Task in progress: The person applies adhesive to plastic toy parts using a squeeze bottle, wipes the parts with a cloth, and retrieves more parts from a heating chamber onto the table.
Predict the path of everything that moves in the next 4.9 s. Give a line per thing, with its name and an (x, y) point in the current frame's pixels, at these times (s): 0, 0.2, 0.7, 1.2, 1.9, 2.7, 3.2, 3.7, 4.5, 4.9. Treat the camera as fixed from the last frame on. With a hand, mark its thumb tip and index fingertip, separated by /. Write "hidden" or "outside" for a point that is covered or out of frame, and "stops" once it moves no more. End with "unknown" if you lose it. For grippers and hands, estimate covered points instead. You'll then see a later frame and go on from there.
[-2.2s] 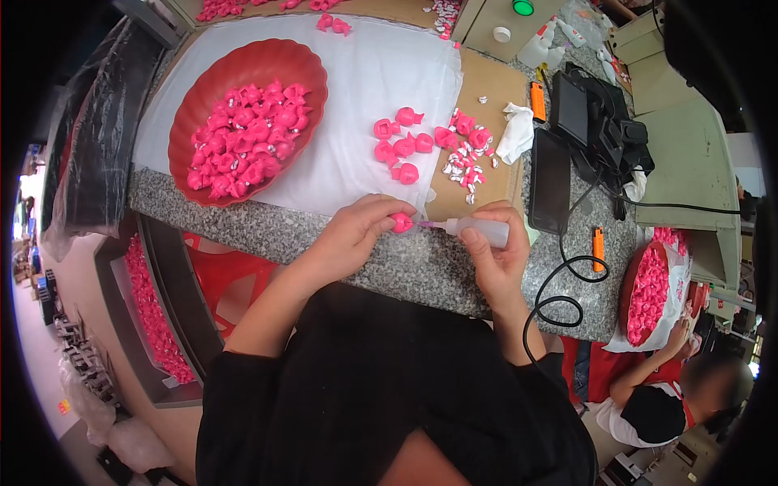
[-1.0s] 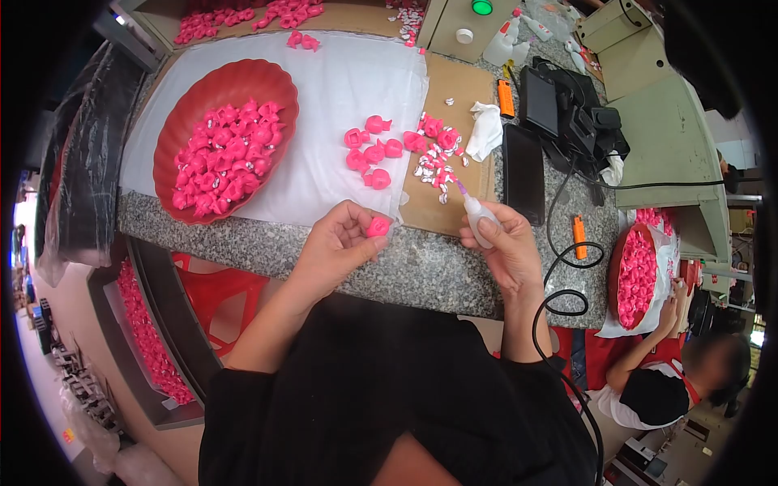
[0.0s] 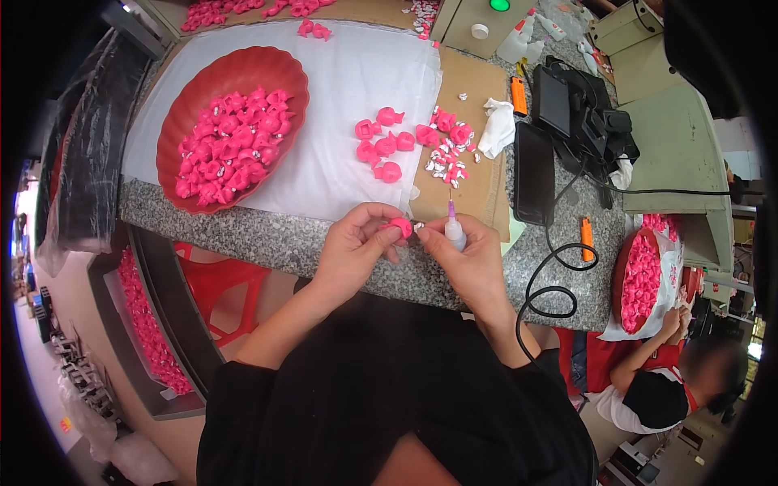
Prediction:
translucent glue squeeze bottle: (455, 233) (450, 235) (448, 230) (435, 235) (441, 244) (448, 234) (475, 219) (455, 233) stops
pink plastic toy head: (389, 173) (389, 173) (389, 173) (389, 173) (389, 173) (386, 192) (385, 204) stops
small white and pink toy insert: (418, 227) (415, 228) (410, 235) (401, 227) (387, 215) hidden hidden hidden hidden hidden
left hand: (399, 231)/(403, 217) (400, 234)/(405, 214) (401, 238)/(410, 222) (404, 246)/(411, 229) (385, 230)/(405, 218) (384, 191)/(398, 168) (394, 218)/(389, 201) (389, 217)/(382, 199) (389, 220)/(379, 200) (383, 220)/(384, 198)
right hand: (424, 234)/(426, 234) (421, 235)/(423, 234) (419, 232)/(422, 241) (414, 232)/(413, 239) (447, 210)/(428, 231) (460, 219)/(440, 214) (466, 225)/(476, 207) (440, 240)/(457, 225) (439, 235)/(456, 223) (442, 231)/(457, 222)

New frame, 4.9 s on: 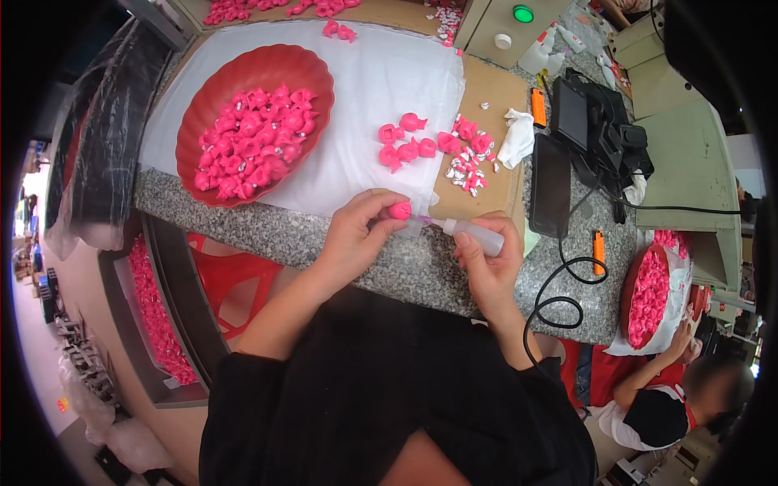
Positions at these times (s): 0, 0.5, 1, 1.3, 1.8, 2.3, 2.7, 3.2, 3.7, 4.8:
translucent glue squeeze bottle: (474, 236) (478, 236) (480, 237) (483, 229) (481, 228) (506, 208) (516, 211) (535, 187) (517, 186) (509, 207)
pink plastic toy head: (400, 210) (404, 211) (405, 212) (410, 221) (409, 224) (408, 221) (412, 228) (415, 224) (415, 224) (423, 232)
left hand: (402, 225)/(404, 203) (402, 224)/(409, 203) (403, 225)/(413, 202) (406, 231)/(418, 212) (408, 233)/(419, 216) (406, 238)/(413, 219) (421, 244)/(414, 226) (423, 239)/(419, 223) (422, 239)/(418, 225) (425, 247)/(421, 236)
right hand: (460, 239)/(475, 230) (461, 238)/(478, 228) (466, 239)/(481, 231) (470, 231)/(482, 224) (466, 229)/(481, 223) (506, 217)/(502, 199) (525, 213)/(513, 196) (510, 177)/(510, 171) (501, 178)/(503, 173) (489, 207)/(495, 207)

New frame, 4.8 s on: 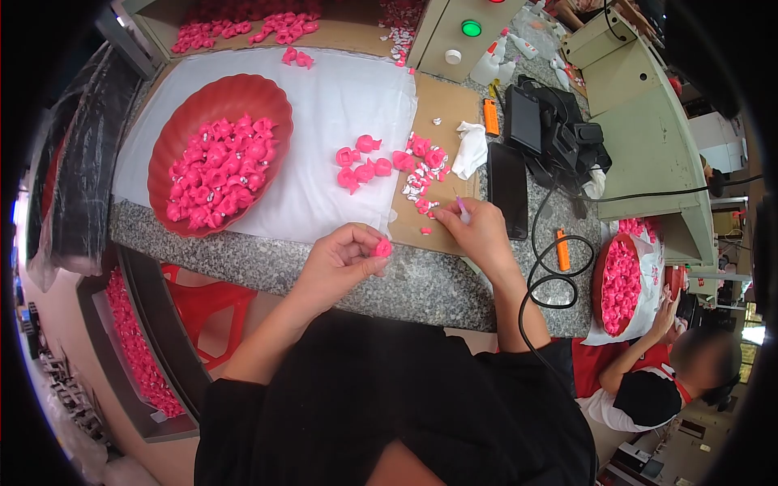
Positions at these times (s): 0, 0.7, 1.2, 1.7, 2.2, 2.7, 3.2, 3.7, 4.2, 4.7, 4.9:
translucent glue squeeze bottle: (466, 216) (457, 218) (461, 220) (435, 273) (426, 275) (414, 281) (405, 282) (431, 262) (425, 268) (414, 265) (413, 266)
small white and pink toy insert: (430, 214) (425, 212) (428, 216) (404, 250) (395, 254) (389, 259) (378, 249) (368, 238) (377, 241) (384, 251) (383, 251)
left hand: (386, 262)/(381, 252) (381, 262)/(380, 252) (382, 262)/(382, 241) (385, 259)/(384, 242) (385, 263)/(384, 246) (384, 267)/(391, 250) (384, 270)/(390, 252) (357, 243)/(383, 242) (365, 241)/(393, 244) (377, 249)/(396, 255) (377, 252)/(396, 253)
right hand: (446, 219)/(452, 218) (434, 219)/(440, 213) (438, 224)/(448, 220) (410, 256)/(408, 246) (401, 260)/(398, 252) (398, 255)/(398, 258) (390, 255)/(387, 260) (417, 263)/(425, 249) (419, 255)/(414, 243) (397, 249)/(399, 253) (397, 250)/(397, 251)

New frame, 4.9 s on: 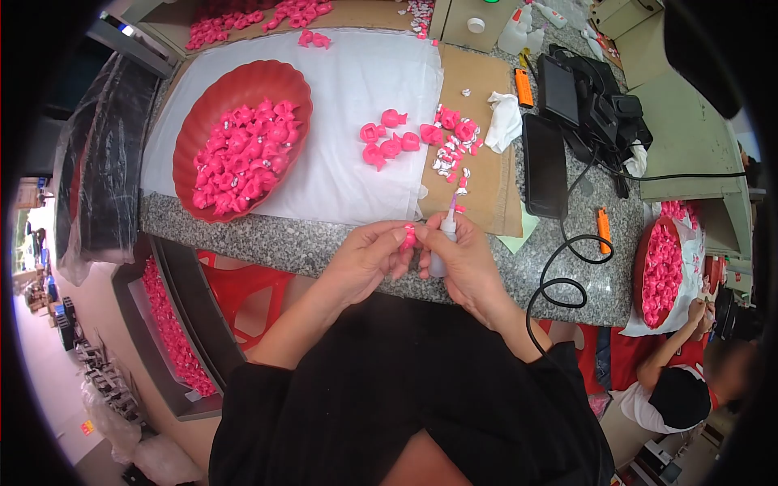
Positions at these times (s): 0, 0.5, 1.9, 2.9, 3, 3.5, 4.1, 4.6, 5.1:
translucent glue squeeze bottle: (442, 244) (455, 225) (477, 229) (476, 226) (477, 225) (478, 221) (479, 213) (475, 215) (502, 200)
pink plastic toy head: (373, 154) (373, 154) (401, 207) (400, 209) (400, 209) (402, 209) (406, 218) stops
left hand: (405, 230)/(426, 230) (345, 165)/(331, 149) (404, 223)/(400, 205) (403, 223)/(400, 205) (403, 222)/(402, 203) (402, 221)/(405, 206) (401, 225)/(411, 213) stops
right hand: (425, 227)/(427, 229) (455, 219)/(452, 201) (467, 237)/(480, 216) (463, 231)/(478, 213) (465, 229)/(480, 214) (465, 226)/(479, 211) (472, 216)/(482, 200) (463, 220)/(477, 205) (498, 206)/(509, 187)

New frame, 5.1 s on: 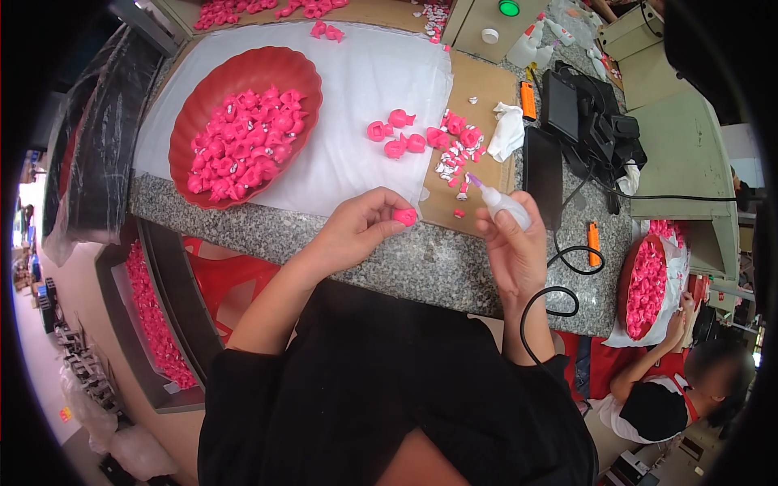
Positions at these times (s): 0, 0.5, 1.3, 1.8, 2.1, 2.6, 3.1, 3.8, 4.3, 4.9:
translucent glue squeeze bottle: (506, 208) (502, 220) (493, 211) (492, 229) (465, 248) (452, 251) (446, 250) (443, 249) (459, 242) (470, 235)
pink plastic toy head: (404, 216) (405, 224) (407, 228) (411, 230) (409, 230) (410, 235) (409, 236) (405, 233) (331, 181) hidden
small white and pink toy insert: (459, 213) (459, 213) (459, 213) (455, 221) (431, 231) (421, 237) (419, 238) hidden hidden hidden
left hand: (404, 228)/(409, 214) (409, 239)/(398, 226) (410, 241)/(403, 228) (413, 242)/(418, 220) (413, 239)/(412, 218) (413, 245)/(415, 228) (413, 246)/(425, 226) (415, 243)/(423, 226) (331, 192)/(340, 171) (410, 161)/(387, 142)
right hand: (503, 214)/(513, 196) (499, 215)/(496, 208) (466, 207)/(479, 218) (457, 225)/(460, 229) (437, 239)/(436, 243) (427, 243)/(435, 245) (428, 233)/(423, 231) (423, 230)/(418, 228) (469, 225)/(450, 219) (483, 217)/(468, 211)

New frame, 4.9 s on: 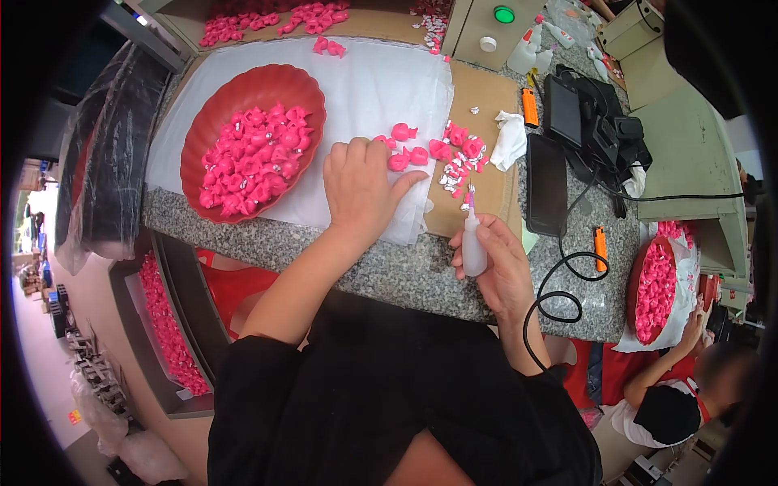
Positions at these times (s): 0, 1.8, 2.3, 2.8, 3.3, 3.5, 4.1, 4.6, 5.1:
translucent glue squeeze bottle: (473, 245) (467, 251) (471, 247) (473, 245) (480, 240) (474, 237) (471, 239) (494, 228) (525, 237)
pink plastic toy head: (399, 162) (401, 225) (400, 225) (401, 226) (401, 229) stops
left hand: (413, 174)/(390, 156) (406, 238)/(401, 220) (404, 238)/(402, 218) stops
right hand: (485, 227)/(471, 221) (452, 257)/(471, 241) (457, 252)/(474, 237) (458, 250)/(476, 235) (469, 243)/(480, 229) (465, 240)/(474, 225) (455, 245)/(473, 229) (494, 234)/(496, 211) (532, 224)/(534, 212)

